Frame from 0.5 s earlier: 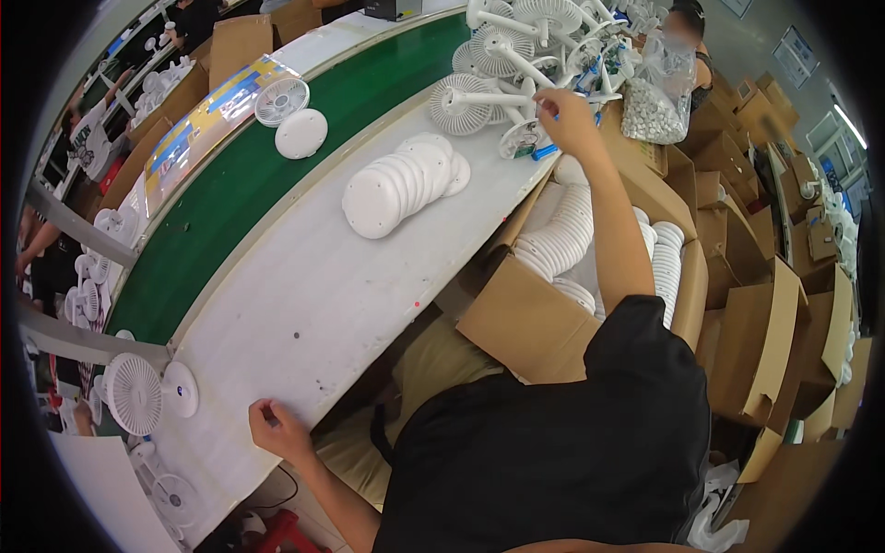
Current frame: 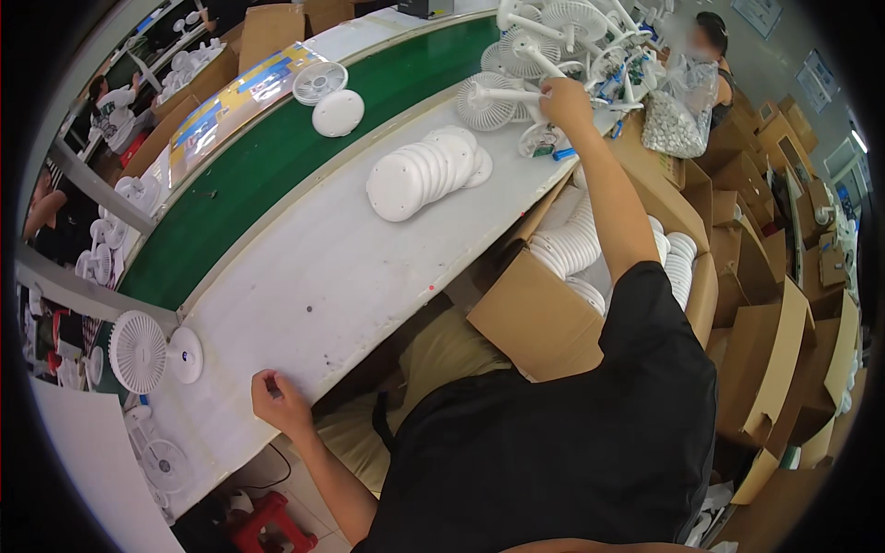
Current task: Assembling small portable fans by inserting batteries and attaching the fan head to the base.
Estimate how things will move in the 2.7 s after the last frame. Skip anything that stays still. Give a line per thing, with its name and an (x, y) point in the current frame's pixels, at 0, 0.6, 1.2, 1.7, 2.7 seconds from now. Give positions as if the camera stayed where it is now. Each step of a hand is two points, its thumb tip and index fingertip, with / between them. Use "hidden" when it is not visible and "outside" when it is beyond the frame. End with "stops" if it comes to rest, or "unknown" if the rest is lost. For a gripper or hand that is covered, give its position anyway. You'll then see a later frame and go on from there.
white fan with open base and blue battery: (512, 98) (495, 65) (358, 201) (352, 232) (390, 161)
left hand: (278, 378)/(278, 373) (293, 370)/(292, 365) (436, 215)/(401, 183) (317, 270)/(299, 245) (374, 163)/(347, 151)
right hand: (548, 98)/(547, 91) (545, 53)/(541, 56) (392, 157)/(390, 157) (369, 193)/(360, 201) (382, 143)/(367, 140)

